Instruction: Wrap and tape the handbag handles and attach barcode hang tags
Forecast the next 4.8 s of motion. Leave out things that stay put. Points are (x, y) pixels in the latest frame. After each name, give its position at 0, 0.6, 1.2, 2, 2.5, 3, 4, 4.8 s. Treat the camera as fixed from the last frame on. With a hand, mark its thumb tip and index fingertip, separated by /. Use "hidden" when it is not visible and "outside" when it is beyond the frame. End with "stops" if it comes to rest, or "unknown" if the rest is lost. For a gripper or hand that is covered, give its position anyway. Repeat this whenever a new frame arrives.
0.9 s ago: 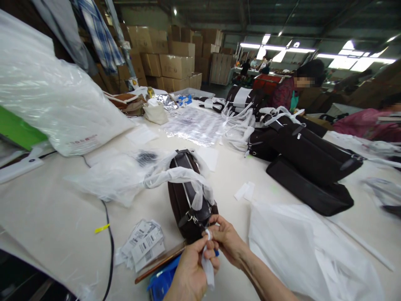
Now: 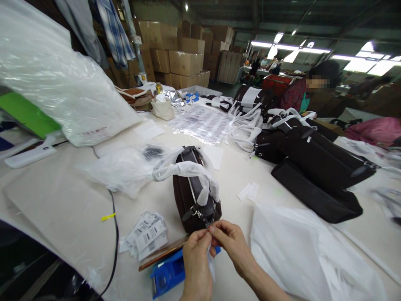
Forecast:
dark handbag with white-wrapped handles: (196, 191) (194, 192) (196, 191) (198, 191) (199, 195) (202, 193) (214, 200) (197, 180)
white protective wrapping strip: (211, 261) (208, 234) (208, 235) (206, 258) (206, 249) (206, 237) (249, 270) (259, 182)
left hand: (211, 230)/(210, 232) (208, 231)/(209, 226) (208, 231)/(206, 226) (213, 232)/(211, 228) (209, 229)/(212, 237) (190, 208)/(186, 202) (256, 112)/(250, 114) (212, 144)/(218, 122)
right hand: (209, 225)/(211, 234) (209, 225)/(210, 234) (210, 226)/(211, 236) (209, 226)/(211, 232) (208, 227)/(207, 231) (208, 227)/(210, 230) (248, 236)/(245, 229) (226, 195)/(227, 179)

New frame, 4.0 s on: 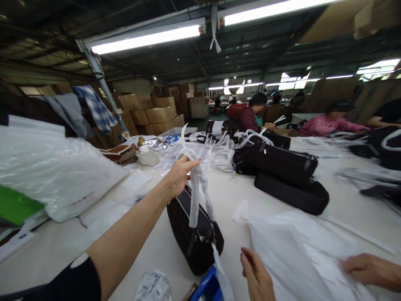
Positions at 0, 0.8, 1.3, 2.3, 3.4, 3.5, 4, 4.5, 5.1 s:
dark handbag with white-wrapped handles: (194, 229) (187, 217) (186, 215) (180, 210) stops
white barcode hang tag: hidden hidden hidden outside (130, 291) (126, 291) (129, 290) (136, 280) hidden
white protective wrapping strip: (221, 274) (235, 201) (233, 202) (229, 199) stops
left hand: (202, 160)/(201, 160) (186, 184)/(187, 166) (167, 170)/(170, 163) (152, 248)/(154, 251) (138, 281)/(150, 277) (134, 283)/(149, 273) (125, 300)/(149, 284) (153, 254)/(158, 257) (155, 230)/(158, 236)
right hand: (242, 257)/(240, 251) (217, 223)/(214, 207) (215, 220)/(216, 206) (171, 276)/(173, 283) (157, 258)/(158, 265) (146, 267)/(149, 271) (164, 259)/(159, 255) (153, 276)/(145, 265) (157, 236)/(158, 242)

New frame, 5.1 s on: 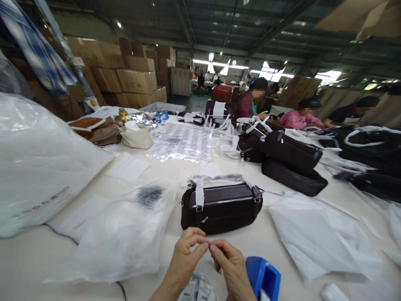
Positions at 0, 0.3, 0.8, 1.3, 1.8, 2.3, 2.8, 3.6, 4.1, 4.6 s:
left hand: (206, 240)/(208, 246) (199, 196)/(194, 202) (202, 196)/(197, 197) (204, 188)/(202, 194) (205, 188)/(203, 195) (196, 210)/(207, 203) (194, 208)/(205, 205) (183, 238)/(188, 231) (195, 223)/(196, 229) (194, 217)/(192, 221)
right hand: (211, 246)/(208, 251) (211, 226)/(209, 231) (207, 224)/(204, 232) (206, 221)/(203, 228) (204, 214)/(203, 224) (203, 210)/(200, 217) (202, 212)/(201, 219) (193, 222)/(192, 228) (196, 222)/(194, 230) (200, 222)/(198, 230)

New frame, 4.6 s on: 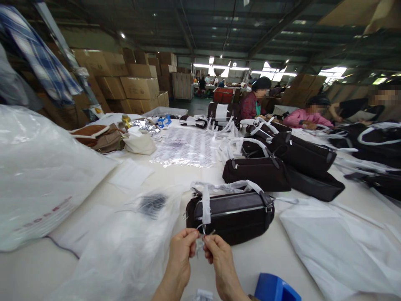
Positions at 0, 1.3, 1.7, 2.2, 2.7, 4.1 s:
white barcode hang tag: (200, 247) (196, 236) (196, 235) (210, 257) (212, 261) (192, 247)
left hand: (199, 230)/(197, 234) (189, 244)/(189, 253) (187, 239)/(187, 247) (181, 242)/(180, 247) (182, 245)/(183, 245) (182, 264)/(195, 251)
right hand: (206, 236)/(204, 245) (195, 237)/(202, 238) (194, 240)/(200, 245) (210, 252)/(210, 256) (213, 266)/(209, 268) (188, 275)/(190, 253)

